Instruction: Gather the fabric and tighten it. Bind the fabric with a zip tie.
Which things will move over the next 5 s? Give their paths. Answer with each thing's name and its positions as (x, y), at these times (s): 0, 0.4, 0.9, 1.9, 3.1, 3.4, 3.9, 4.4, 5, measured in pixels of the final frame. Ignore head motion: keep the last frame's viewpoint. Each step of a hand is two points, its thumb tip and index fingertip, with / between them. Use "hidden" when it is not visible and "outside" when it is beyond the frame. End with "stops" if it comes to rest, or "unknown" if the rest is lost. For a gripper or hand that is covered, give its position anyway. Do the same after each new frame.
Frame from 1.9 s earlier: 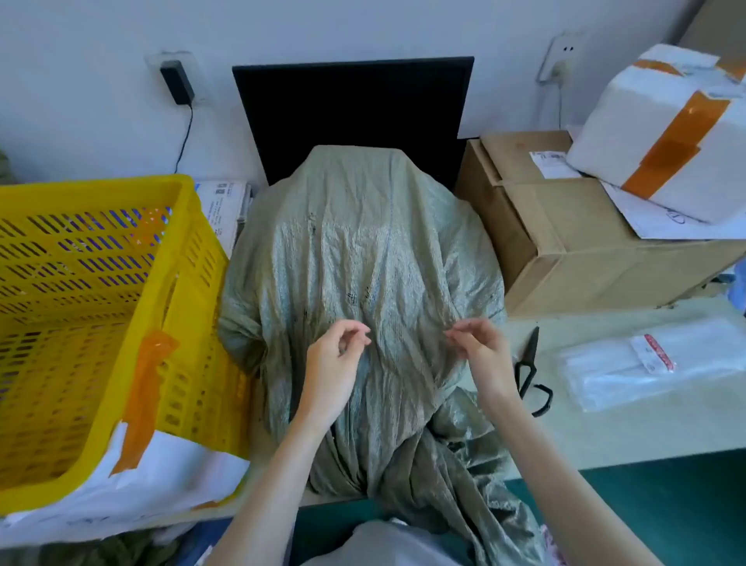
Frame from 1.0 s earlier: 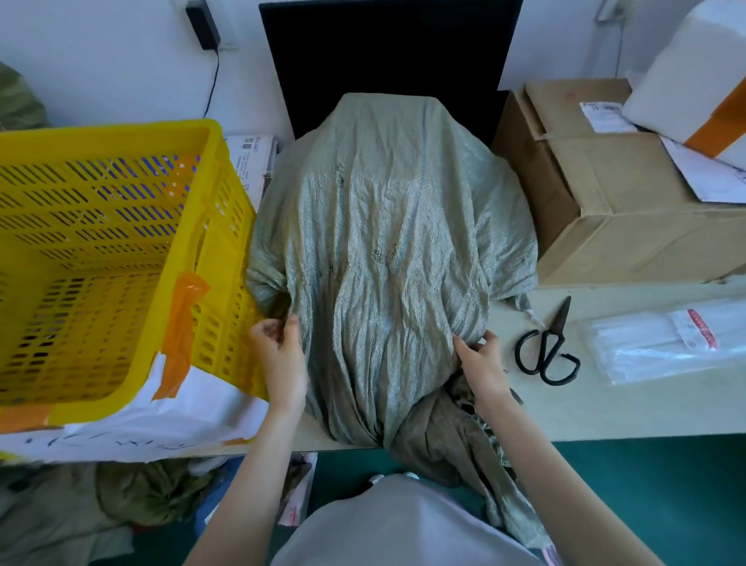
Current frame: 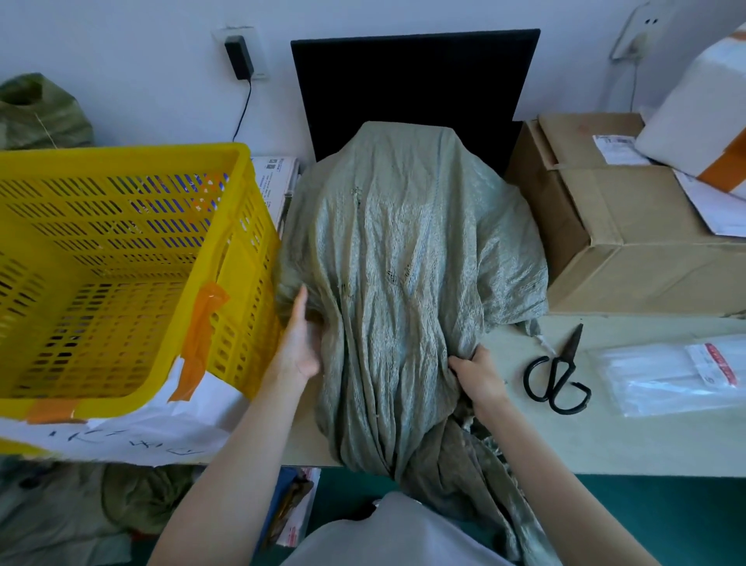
green woven sack: (402, 298) (407, 298) (412, 300) (416, 294) (417, 298) stops
left hand: (315, 283)/(339, 309) (371, 282)/(368, 311) (409, 320)/(394, 325) (426, 308)/(426, 312) (430, 315)/(426, 322) (446, 317)/(434, 315) (434, 322)/(432, 333) (436, 320)/(424, 317) (436, 321)/(423, 318)
right hand: (447, 358)/(449, 346) (446, 359)/(452, 337) (436, 361)/(441, 337) (430, 362)/(431, 343) (539, 355)/(531, 340) (598, 378)/(588, 361) (619, 389)/(603, 369) (624, 388)/(613, 391) (629, 393)/(604, 368)

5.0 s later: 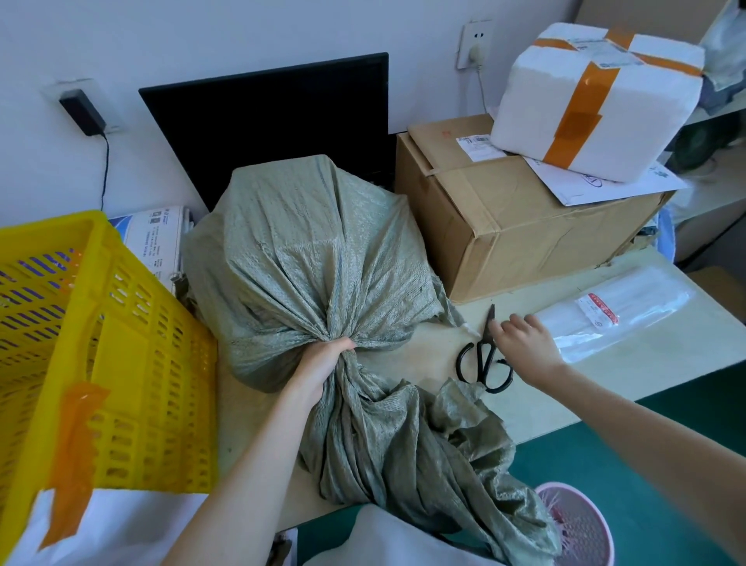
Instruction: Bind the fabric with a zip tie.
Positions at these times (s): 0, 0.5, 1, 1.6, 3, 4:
green woven sack: (338, 329) (338, 330) (339, 330) (337, 334) (337, 331) (327, 316)
white zip tie: hidden (481, 277) (400, 305) (400, 312) (397, 338) (314, 365)
left hand: (359, 342)/(349, 342) (358, 343)/(354, 340) (359, 344)/(355, 342) (358, 341)/(360, 346) (351, 329)/(341, 347) (243, 389)/(245, 377)
right hand: (540, 358)/(516, 342) (456, 250)/(460, 254) (448, 229)/(445, 235) (448, 279)/(453, 278) (385, 343)/(382, 344) (377, 344)/(365, 341)

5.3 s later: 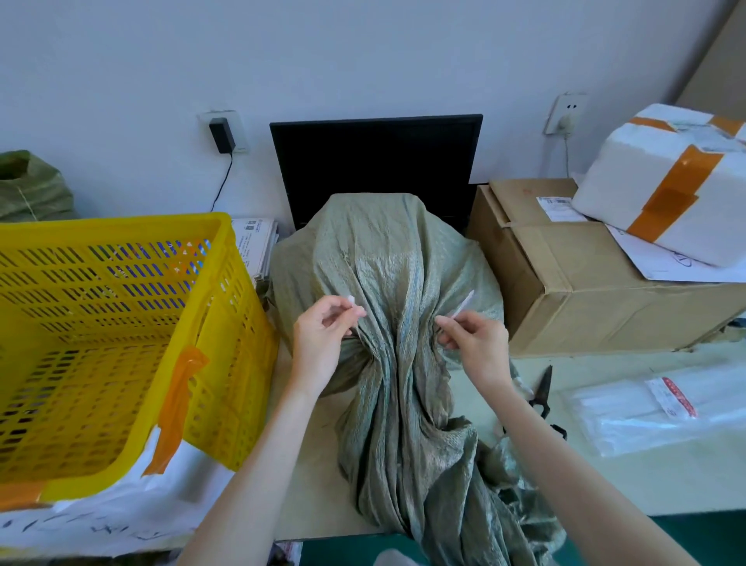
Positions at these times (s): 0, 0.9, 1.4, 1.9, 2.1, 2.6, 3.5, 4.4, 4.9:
white zip tie: (402, 344) (394, 311) (394, 305) (394, 305) (394, 305) (394, 307) (402, 306) (409, 312) (411, 310)
left hand: (358, 311)/(358, 312) (369, 310)/(378, 312) (374, 304)/(383, 305) (374, 303)/(381, 308) (375, 303)/(379, 308) (382, 305)/(388, 312) (394, 312)/(394, 320) (403, 308)/(402, 319) (402, 305)/(399, 318)
right hand: (439, 318)/(445, 336) (416, 300)/(419, 313) (408, 305)/(410, 315) (409, 306)/(411, 317) (409, 306)/(411, 317) (404, 307)/(408, 319) (416, 310)/(404, 302) (414, 304)/(426, 310) (425, 294)/(435, 310)

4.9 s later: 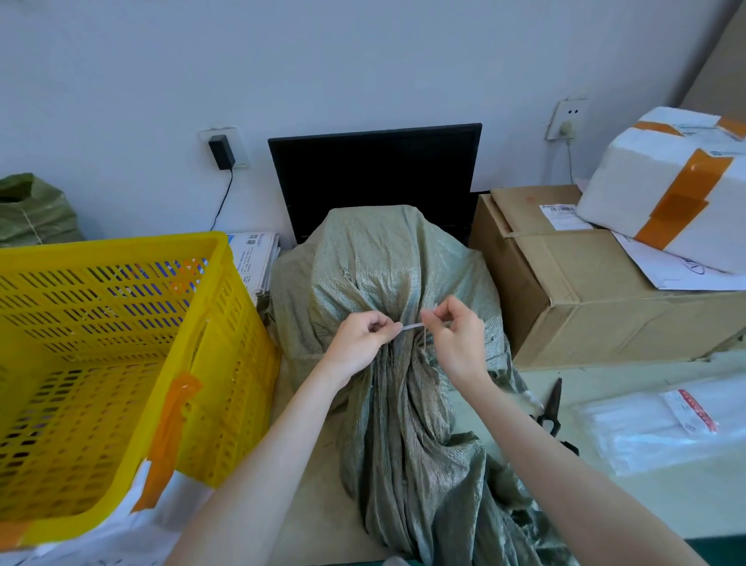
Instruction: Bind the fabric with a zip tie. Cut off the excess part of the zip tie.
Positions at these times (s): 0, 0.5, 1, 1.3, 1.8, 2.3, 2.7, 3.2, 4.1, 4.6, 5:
white zip tie: (411, 327) (421, 332) (434, 337) (446, 335) (439, 340) (444, 341) (457, 330) (455, 339) (472, 324) (336, 309) (325, 323)
left hand: (401, 322)/(399, 335) (398, 330)/(393, 343) (397, 340)/(392, 355) (419, 336)/(407, 353) (406, 338)/(397, 357) (388, 349)/(386, 364) (399, 348)/(386, 366) (396, 351)/(383, 370) (418, 349)/(416, 347) (389, 346)/(392, 353) (381, 349)/(385, 352)
right hand: (425, 309)/(436, 327) (447, 307)/(456, 324) (487, 310)/(489, 324) (445, 318)/(443, 336) (445, 318)/(455, 356) (467, 317)/(480, 356) (434, 331)/(450, 362) (441, 335)/(458, 369) (465, 311)/(460, 348) (468, 367)/(475, 375) (535, 448)/(544, 440)

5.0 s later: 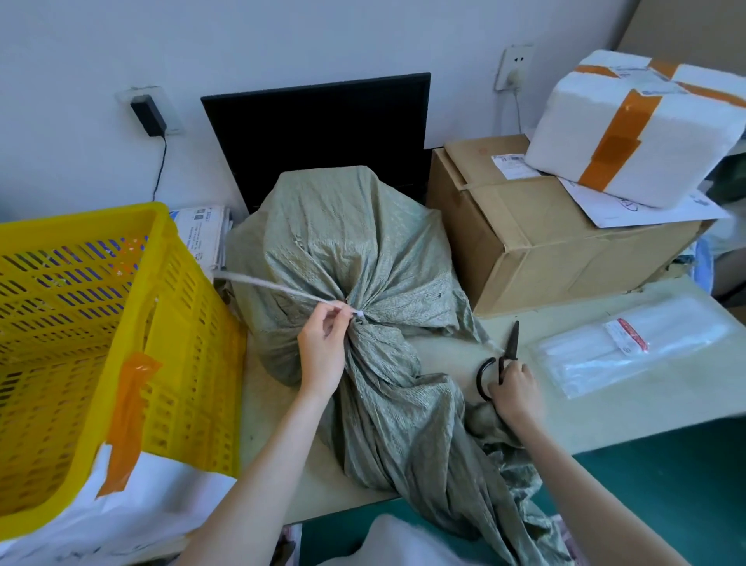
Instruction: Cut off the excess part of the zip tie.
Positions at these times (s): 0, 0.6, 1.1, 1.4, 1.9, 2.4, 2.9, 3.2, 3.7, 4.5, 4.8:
white zip tie: (286, 289) (283, 297) (283, 295) (283, 295) (289, 284) (290, 282) (294, 272) (295, 274) (299, 276) (306, 311) (336, 324)
black scissors: (507, 364) (507, 369) (506, 351) (483, 322) (424, 329) (406, 315) (404, 310) (405, 310) (409, 313) (449, 338) (491, 370)
left hand: (346, 309)/(350, 312) (346, 310)/(351, 312) (345, 310)/(351, 311) (335, 308)/(344, 309) (303, 288)/(311, 288) (299, 284)/(313, 286) (303, 275)/(320, 278) (301, 276)/(319, 277) (307, 279)/(324, 280) (302, 311)/(310, 312) (335, 323)/(340, 327)
right hand: (497, 384)/(505, 377) (502, 382)/(519, 393) (493, 360)/(510, 363) (457, 340)/(490, 329) (412, 350)/(444, 323) (398, 334)/(423, 303) (397, 331)/(422, 293) (401, 329)/(429, 296) (402, 327)/(432, 304) (436, 346)/(464, 347) (480, 373)/(508, 373)

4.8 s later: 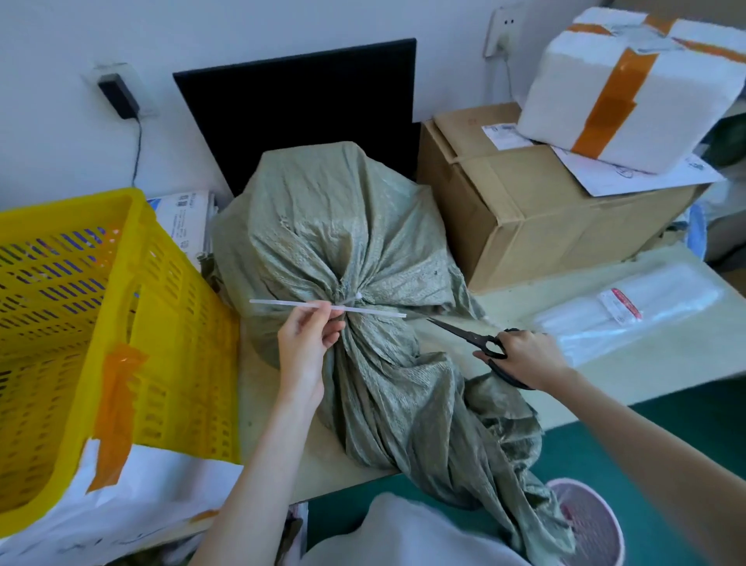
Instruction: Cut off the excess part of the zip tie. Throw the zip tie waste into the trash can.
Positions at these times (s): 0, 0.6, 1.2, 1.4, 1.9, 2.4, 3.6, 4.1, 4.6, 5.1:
white zip tie: (328, 307) (339, 315) (341, 318) (347, 315) (356, 307) (471, 341) outside (633, 537) hidden hidden
black scissors: (487, 345) (483, 343) (463, 339) (471, 341) stops
left hand: (327, 305)/(332, 309) (339, 314)/(345, 317) (340, 316)/(348, 317) (347, 315)/(355, 316) (368, 312)/(373, 312) (417, 338)/(423, 340) (648, 447)/(665, 460) (635, 447)/(650, 460) (647, 445)/(664, 458) (622, 386)/(635, 397)
right hand: (476, 349)/(503, 348) (477, 348)/(502, 334) (478, 333)/(477, 334) (471, 306)/(467, 309) (419, 332)/(416, 339) (508, 373)/(495, 380) outside (642, 553)/(644, 553) (681, 551)/(671, 538) (672, 442)/(669, 437)

